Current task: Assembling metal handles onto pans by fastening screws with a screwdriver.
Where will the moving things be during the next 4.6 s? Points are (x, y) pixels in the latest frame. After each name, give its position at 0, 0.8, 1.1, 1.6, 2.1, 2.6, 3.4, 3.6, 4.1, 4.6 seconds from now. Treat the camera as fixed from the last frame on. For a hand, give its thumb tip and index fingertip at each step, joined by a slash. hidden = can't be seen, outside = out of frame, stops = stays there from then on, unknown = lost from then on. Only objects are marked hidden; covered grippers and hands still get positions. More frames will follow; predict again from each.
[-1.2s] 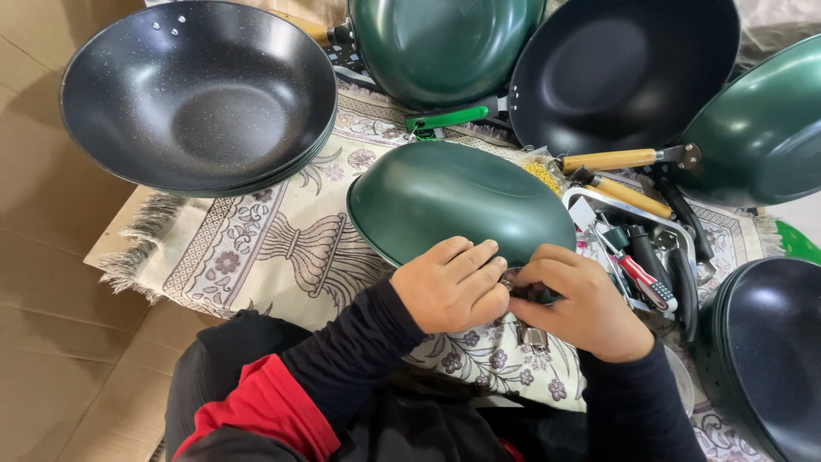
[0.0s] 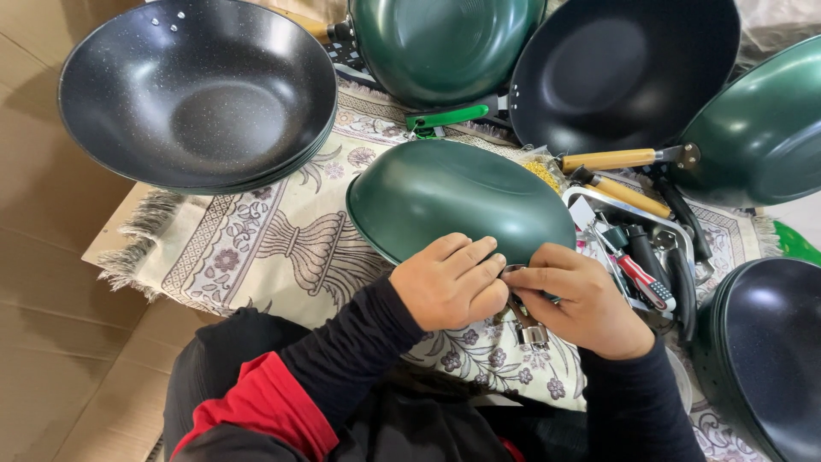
green wok with metal handle bracket: (459, 209) (460, 209) (460, 208) (460, 209) (460, 207) (462, 209) (467, 212) (467, 214) (462, 214) (452, 168)
left hand: (511, 293)/(494, 285) (512, 294)/(495, 285) (511, 295)/(495, 286) (512, 295)/(495, 287) (512, 294)/(495, 286) (509, 295)/(495, 287) (503, 294)/(493, 290) (503, 295)/(491, 291) (490, 268)/(518, 258) (405, 243)/(404, 195)
right hand: (520, 283)/(511, 282) (513, 293)/(510, 281) (515, 290)/(511, 283) (525, 282)/(510, 283) (519, 286)/(512, 282) (512, 286)/(510, 283) (506, 292)/(504, 283) (506, 292)/(502, 285) (565, 240)/(562, 229) (534, 223)/(538, 209)

